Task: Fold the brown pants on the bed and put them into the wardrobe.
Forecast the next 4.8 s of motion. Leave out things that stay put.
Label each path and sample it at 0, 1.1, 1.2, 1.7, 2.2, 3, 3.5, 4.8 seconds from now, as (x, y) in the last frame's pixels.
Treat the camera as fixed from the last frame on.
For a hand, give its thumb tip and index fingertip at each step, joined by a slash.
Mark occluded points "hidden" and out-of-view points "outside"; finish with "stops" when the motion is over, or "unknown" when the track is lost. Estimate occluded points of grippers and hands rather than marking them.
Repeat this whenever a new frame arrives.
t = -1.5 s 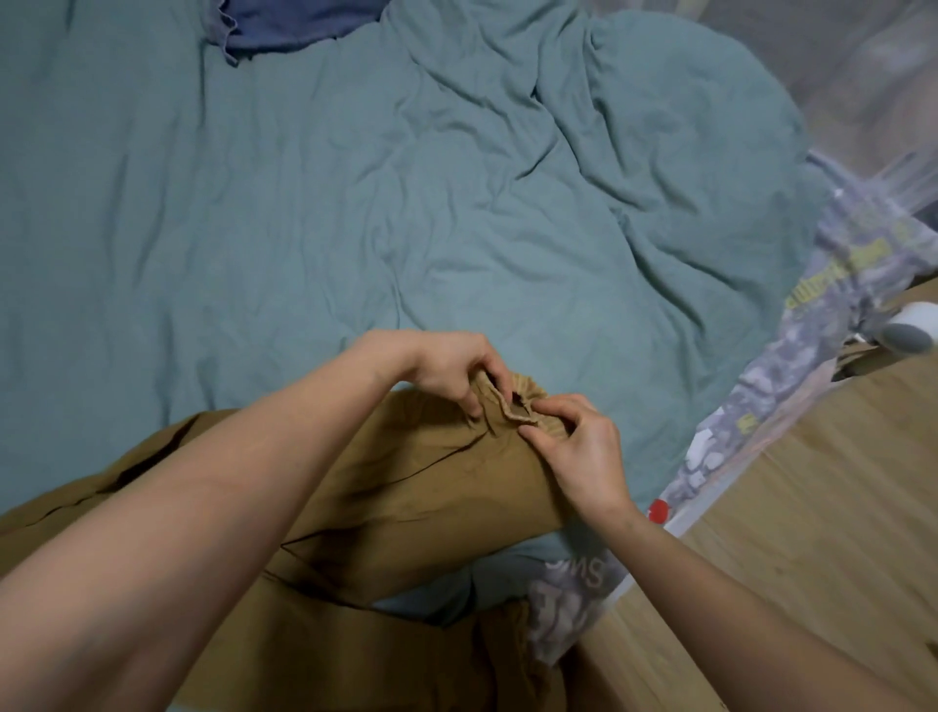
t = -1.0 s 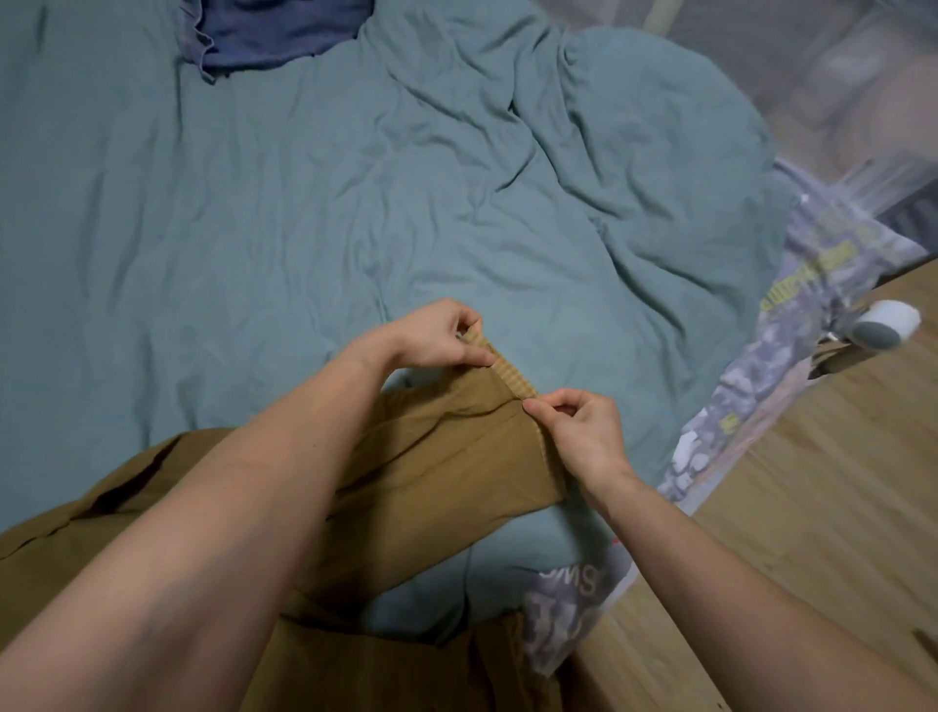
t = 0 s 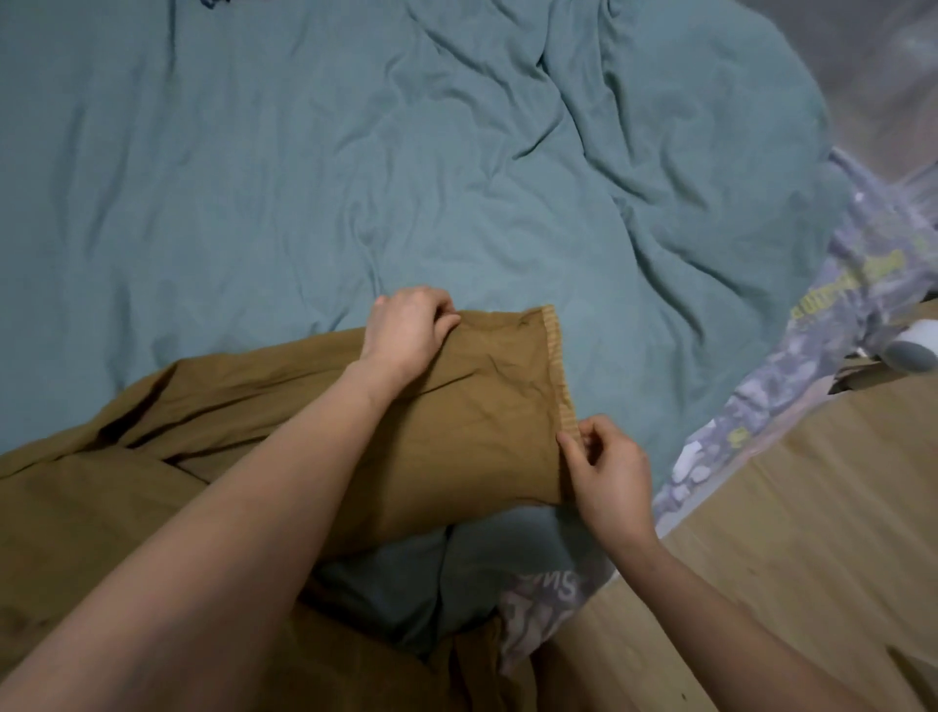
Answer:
brown pants: (242, 477) (266, 466) (272, 464) (268, 461) (275, 490) (205, 525) (190, 532) (140, 522)
left hand: (459, 310)/(447, 312) (513, 324)/(510, 323) (508, 323)/(510, 321) (411, 326)/(407, 319) (157, 395)/(149, 380) (121, 460)/(146, 430) (130, 423)/(135, 439) (381, 465)/(377, 445)
right hand: (561, 429)/(574, 448) (558, 311)/(570, 327) (577, 310)/(585, 321) (558, 336)/(556, 296) (222, 425)/(209, 374) (202, 509)/(223, 494) (216, 540)/(256, 527) (455, 400)/(466, 406)

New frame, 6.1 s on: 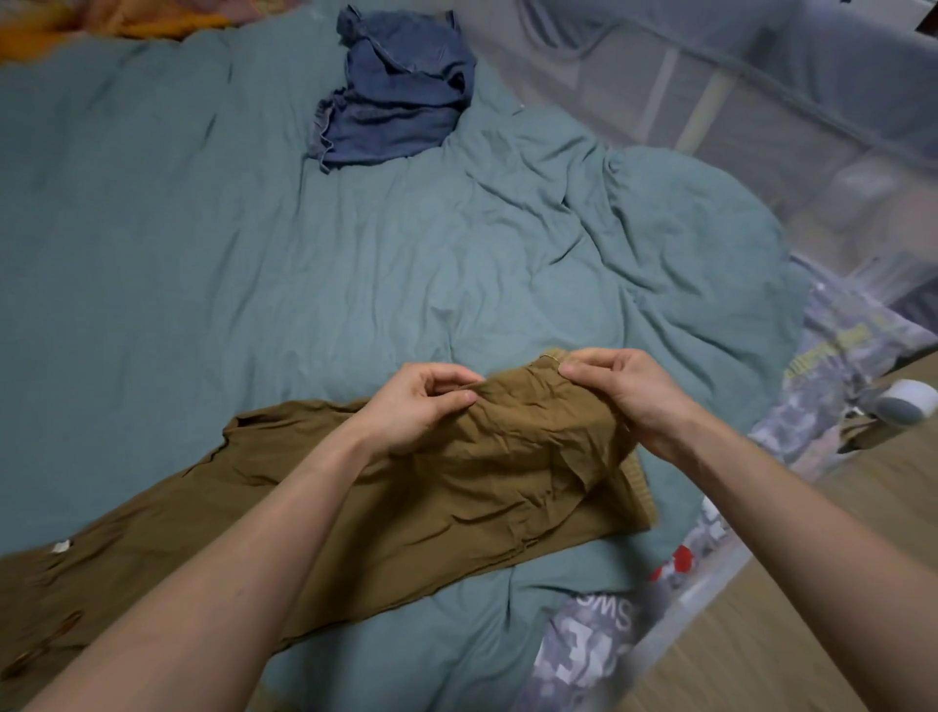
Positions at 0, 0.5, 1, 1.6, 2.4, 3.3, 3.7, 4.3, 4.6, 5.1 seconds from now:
brown pants: (300, 529) (302, 518) (372, 505) (380, 495) (391, 481) (396, 476) (392, 477) (376, 480) (387, 480) (398, 469)
left hand: (473, 398)/(487, 388) (530, 329)/(532, 341) (556, 405)/(564, 394) (569, 396)/(573, 400) (584, 393)/(610, 380) (593, 381)/(580, 373) (600, 388)/(587, 372) (577, 387)/(594, 365) (589, 378)/(585, 356) (593, 323)/(582, 319)
right hand: (557, 367)/(549, 368) (578, 411)/(591, 440) (606, 469)/(643, 498) (614, 422)/(614, 425) (604, 411)/(618, 413) (597, 427)/(617, 434) (628, 481)/(656, 478) (617, 501)/(635, 503) (617, 474)/(642, 472) (654, 438)/(663, 452)

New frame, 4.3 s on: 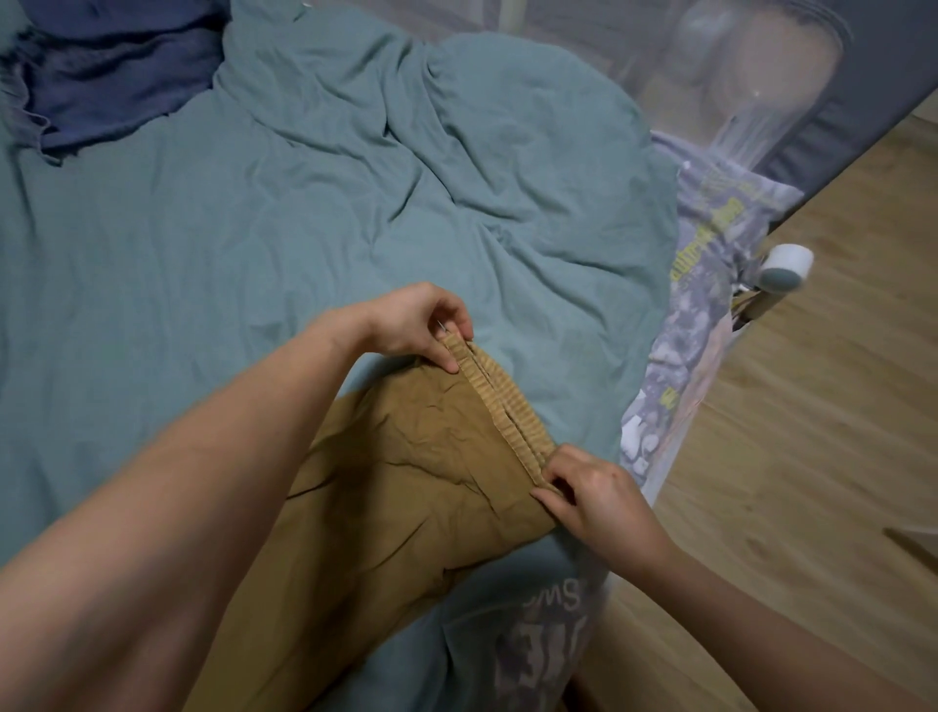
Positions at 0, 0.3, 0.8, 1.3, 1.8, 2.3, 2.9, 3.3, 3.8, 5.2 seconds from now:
brown pants: (220, 609) (235, 603) (249, 578) (256, 558) (170, 624) (194, 628) (179, 621) (189, 636) (188, 630) (222, 617)
left hand: (455, 377)/(468, 342) (467, 358)/(453, 337) (454, 289)/(440, 288) (467, 305)/(454, 303) (323, 383)/(318, 378) (324, 403)/(316, 415) (358, 402)/(344, 383) (452, 540)/(414, 473) (484, 522)/(480, 530) (83, 531)/(62, 542)
right hand: (532, 493)/(551, 492) (524, 464)/(550, 455) (555, 405)/(568, 419) (547, 424)/(552, 413) (422, 354)/(399, 332) (407, 354)/(419, 345) (429, 394)/(429, 359) (509, 451)/(492, 397) (510, 391)/(533, 389) (104, 527)/(132, 509)

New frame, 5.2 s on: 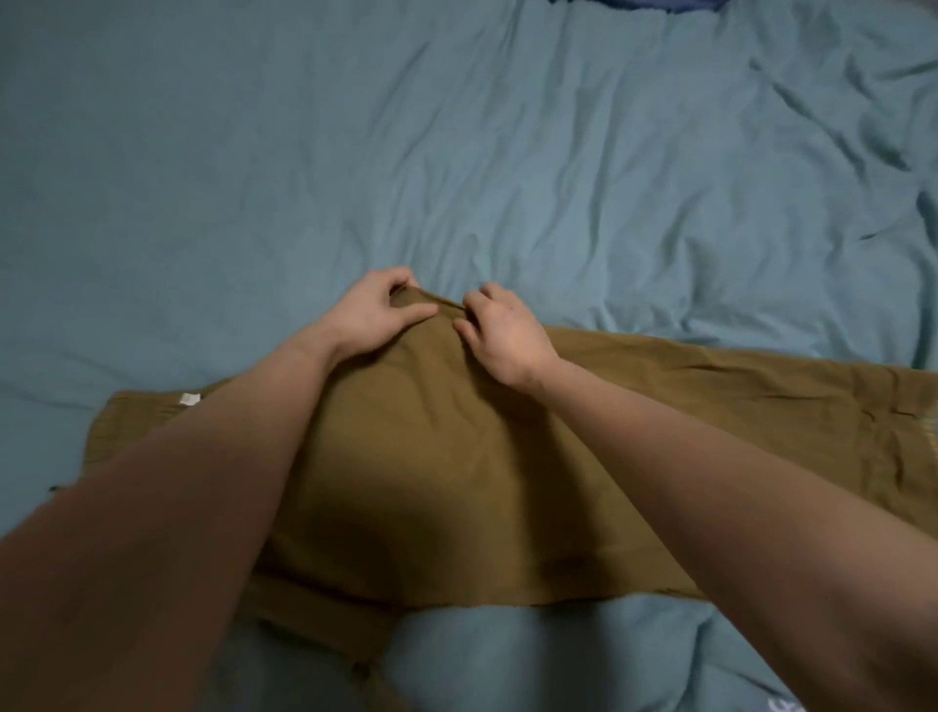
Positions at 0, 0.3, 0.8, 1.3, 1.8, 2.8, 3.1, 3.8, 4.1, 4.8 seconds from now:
brown pants: (476, 462) (473, 458) (484, 450) (458, 439) (458, 439) (482, 448) (489, 438) (458, 462) (399, 455) (366, 459)
left hand: (434, 307)/(419, 303) (418, 299)/(403, 316) (482, 357)/(459, 316) (653, 449)/(621, 387) (699, 504)/(661, 433) (273, 365)/(267, 361) (271, 381)/(258, 375) (136, 408)/(129, 425) (35, 379)/(38, 402) (59, 366)/(59, 369)
right hand: (455, 317)/(467, 318) (452, 300)/(466, 322) (546, 373)/(556, 327) (708, 395)/(699, 348) (824, 451)/(850, 406) (387, 331)/(377, 323) (407, 303)/(401, 304) (208, 440)/(215, 383) (229, 420)/(236, 368) (139, 373)/(159, 360)

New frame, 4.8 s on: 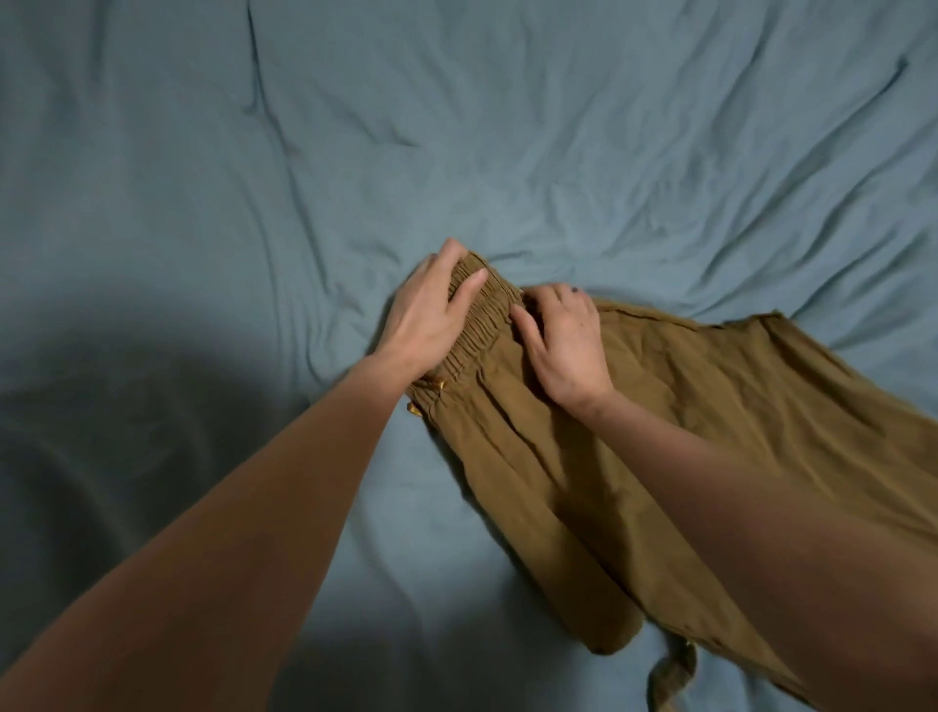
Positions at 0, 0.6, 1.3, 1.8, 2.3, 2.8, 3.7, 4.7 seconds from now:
brown pants: (769, 514) (742, 506) (771, 519) (766, 504) (804, 515) (804, 515) outside (862, 548)
left hand: (483, 272)/(464, 272) (478, 289)/(487, 268) (678, 369)/(628, 308) (631, 406)/(576, 355) (734, 509)/(674, 445) (811, 635)/(753, 548) outside (901, 622)/(885, 567)
right hand: (521, 305)/(527, 298) (534, 321)/(537, 294) (729, 318)/(734, 314) (677, 400)/(668, 347) (763, 491)/(756, 420) (859, 675)/(842, 584) outside outside

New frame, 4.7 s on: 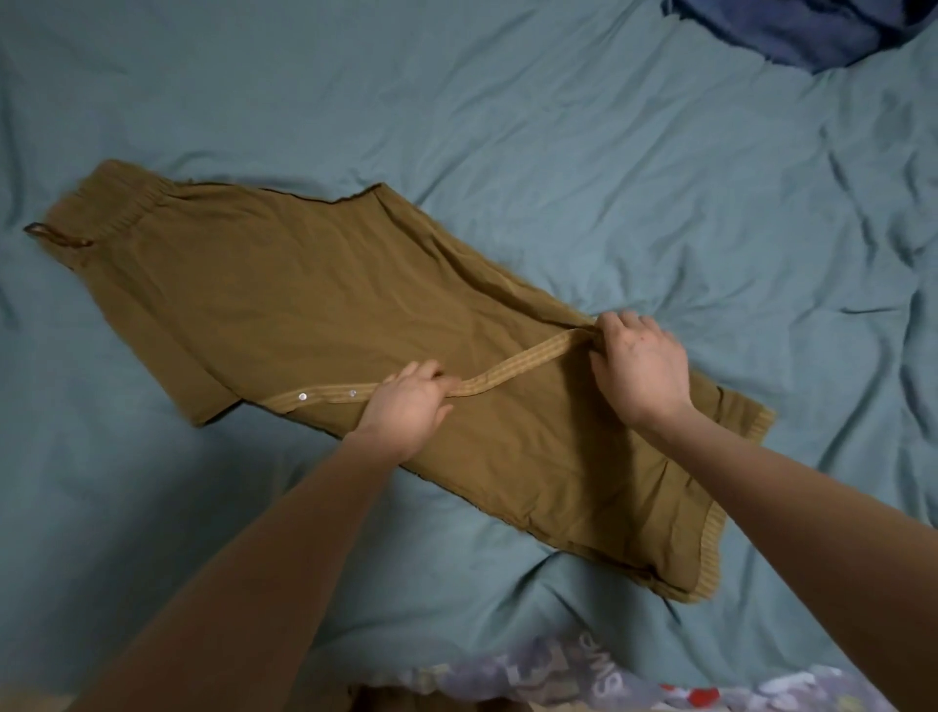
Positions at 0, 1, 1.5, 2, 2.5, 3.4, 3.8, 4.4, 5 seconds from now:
brown pants: (403, 338) (342, 336) (361, 339) (356, 339) (363, 327) (352, 327) (363, 329) (364, 336) (370, 333)
left hand: (453, 397)/(462, 366) (114, 369)/(141, 352) (147, 352)/(172, 327) (170, 292)/(176, 299) (152, 279)/(167, 258) (141, 283)/(126, 256) (140, 275)/(154, 233) (143, 269)/(165, 242) (150, 269)/(131, 225)
right hand: (601, 347)/(606, 336) (167, 389)/(184, 363) (213, 367)/(215, 364) (208, 390)/(158, 321) (244, 300)/(238, 303) (239, 287)/(236, 263) (261, 266)/(244, 244) (204, 323)/(231, 288) (224, 344)/(254, 301)

